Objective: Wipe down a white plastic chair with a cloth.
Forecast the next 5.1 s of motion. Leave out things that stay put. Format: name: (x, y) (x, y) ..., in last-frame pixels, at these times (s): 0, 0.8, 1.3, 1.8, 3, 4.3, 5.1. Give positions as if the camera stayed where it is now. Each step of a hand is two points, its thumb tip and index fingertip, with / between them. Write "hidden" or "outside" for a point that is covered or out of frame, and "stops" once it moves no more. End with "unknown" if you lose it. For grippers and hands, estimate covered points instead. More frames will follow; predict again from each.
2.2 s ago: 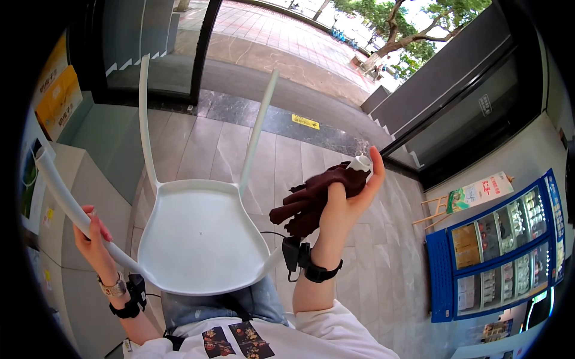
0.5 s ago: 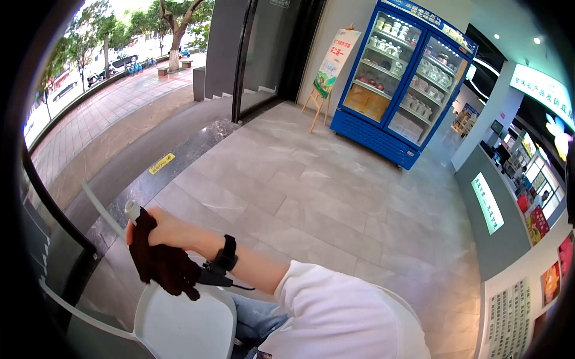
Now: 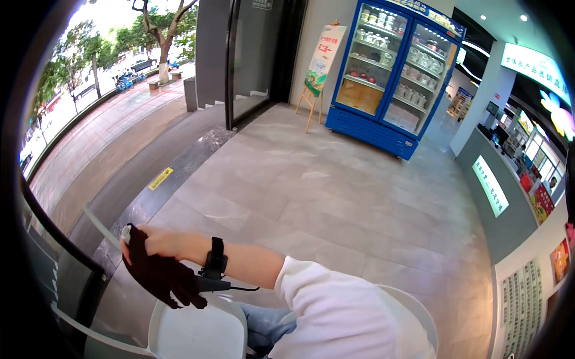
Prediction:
white plastic chair: hidden (173, 346) (169, 353) outside outside (150, 358) outside
dark brown cloth: hidden (171, 290) (190, 303) (138, 262) (152, 272) (145, 282) (142, 274)

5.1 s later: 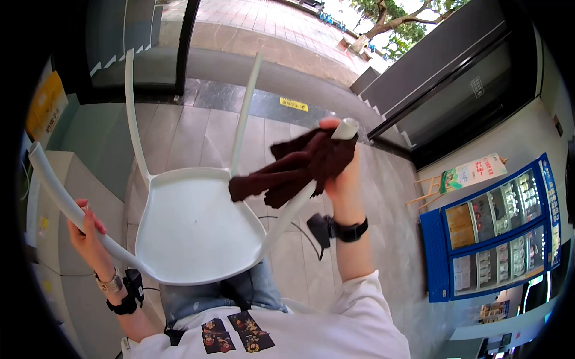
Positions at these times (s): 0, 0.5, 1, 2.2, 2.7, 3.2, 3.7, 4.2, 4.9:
white plastic chair: (198, 224) (191, 217) (182, 223) (158, 227) (169, 223) (171, 228) (162, 228) (154, 222) (150, 215)
dark brown cloth: (301, 165) (270, 211) (256, 230) (278, 169) (251, 226) (251, 227) (248, 233) (221, 232) (165, 230)
right hand: (329, 142)/(320, 126) (276, 195)/(275, 186) (260, 222)/(263, 216) (305, 148)/(303, 133) (260, 215)/(265, 208) (254, 227)/(273, 209) (228, 254)/(220, 233) (234, 245)/(219, 224) (172, 251)/(154, 244)

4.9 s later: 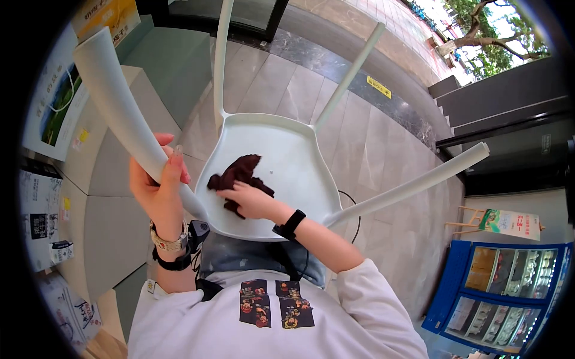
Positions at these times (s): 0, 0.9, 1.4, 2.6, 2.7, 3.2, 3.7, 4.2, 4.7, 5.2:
white plastic chair: (271, 175) (278, 142) (291, 152) (304, 164) (306, 170) (316, 183) (311, 186) (310, 178) (292, 181) (297, 194)
dark brown cloth: (241, 180) (263, 124) (293, 128) (251, 143) (245, 156) (250, 166) (287, 163) (236, 171) (244, 137) (215, 195)
left hand: (175, 152)/(166, 136) (168, 174)/(166, 144) (166, 166)/(166, 141) (166, 157)/(171, 132) (166, 159)/(173, 137) (174, 160)/(178, 142) (177, 146)/(182, 130) (170, 155)/(176, 137) (166, 161)/(170, 141) (130, 180)/(163, 149)
right hand: (241, 204)/(223, 191) (244, 129)/(245, 124) (286, 133)/(286, 131) (230, 162)/(228, 152) (225, 181)/(222, 170) (245, 173)/(240, 161) (274, 167)/(276, 157) (221, 181)/(217, 174) (221, 144)/(228, 139) (195, 197)/(194, 191)

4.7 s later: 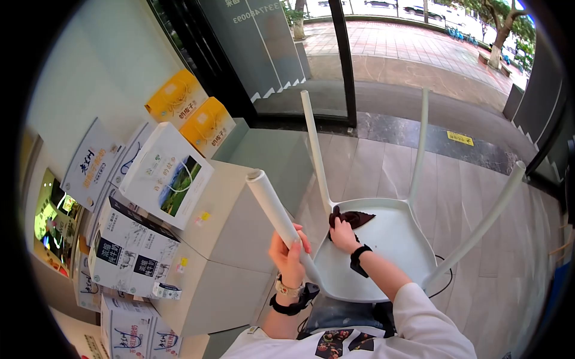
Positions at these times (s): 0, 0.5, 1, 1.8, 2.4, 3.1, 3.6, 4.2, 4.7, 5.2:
white plastic chair: (376, 248) (379, 255) (393, 255) (391, 253) (388, 248) (391, 251) (411, 252) (410, 257) (414, 248) (416, 246)
dark brown cloth: (349, 221) (327, 266) (323, 247) (319, 264) (323, 267) (331, 270) (390, 285) (444, 296) (477, 238) (457, 247)
left hand: (296, 239)/(296, 228) (275, 247)/(293, 232) (270, 248)/(293, 237) (277, 251)/(295, 240) (300, 263)/(313, 256) (332, 274)/(332, 263) (356, 293)/(359, 281) (288, 208)/(276, 197) (298, 240)/(298, 245) (296, 228)/(296, 237)
right hand: (330, 228)/(336, 223) (311, 267)/(310, 263) (321, 260)/(310, 262) (315, 269)/(311, 256) (317, 276)/(316, 259) (328, 276)/(329, 262) (386, 286)/(387, 259) (450, 299)/(446, 283) (480, 233)/(486, 223) (455, 247)/(467, 235)

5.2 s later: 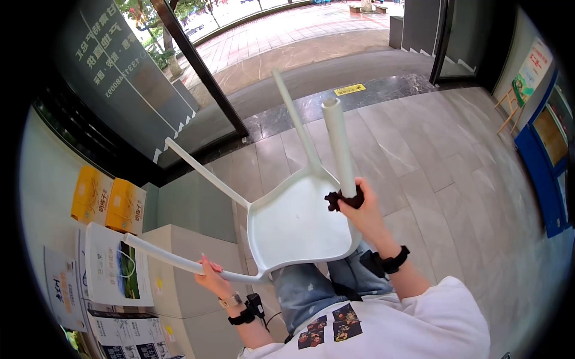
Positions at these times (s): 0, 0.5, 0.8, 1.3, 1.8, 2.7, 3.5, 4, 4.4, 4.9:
white plastic chair: (301, 220) (291, 218) (289, 216) (271, 215) (274, 217) (285, 218) (287, 217) (279, 218) (278, 216) (270, 221)
dark brown cloth: (343, 199) (326, 157) (335, 195) (315, 126) (325, 180) (329, 205) (335, 222) (297, 142) (314, 178) (310, 192)
left hand: (203, 257)/(206, 264) (206, 258)/(210, 264) (204, 260)/(208, 266) (202, 260)/(207, 266) (200, 262)/(205, 268) (199, 259)/(204, 264) (198, 260)/(202, 266) (198, 261)/(203, 267) (196, 261)/(201, 266) (195, 273)/(199, 278)
right hand: (340, 200)/(348, 182) (326, 144)/(328, 129) (338, 190)/(336, 176) (319, 128)/(321, 87) (328, 180)/(328, 162) (331, 206)/(322, 191) (332, 224)/(331, 212) (291, 128)/(296, 116) (308, 167)/(314, 162) (304, 186)/(309, 177)

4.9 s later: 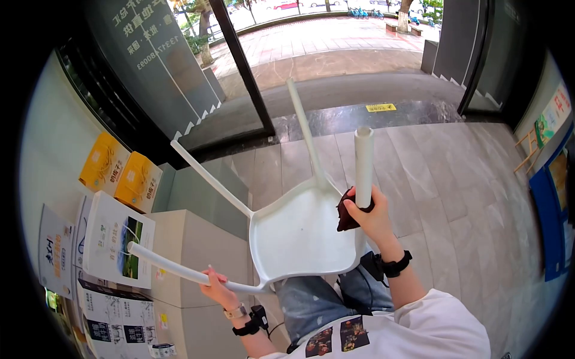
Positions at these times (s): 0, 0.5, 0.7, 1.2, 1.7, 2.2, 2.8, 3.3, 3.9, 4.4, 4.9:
white plastic chair: (303, 231) (307, 224) (312, 223) (313, 226) (312, 228) (311, 227) (308, 228) (309, 231) (308, 227) (313, 228) (315, 224)
dark brown cloth: (351, 209) (349, 167) (356, 168) (360, 179) (361, 184) (366, 156) (352, 167) (358, 171) (355, 163) (358, 178) (360, 163)
left hand: (208, 269)/(212, 275) (211, 262)/(215, 269) (213, 256)/(217, 263) (214, 260)/(218, 266) stops
right hand: (347, 203)/(353, 195) (346, 151)/(361, 139) (351, 154)/(364, 143) (358, 164)/(367, 155) (362, 171)/(365, 161) (368, 170)/(382, 123) (353, 155)/(370, 136) (357, 175)/(368, 144) (362, 153)/(373, 132) (359, 170)/(371, 158) (360, 155)/(371, 146)

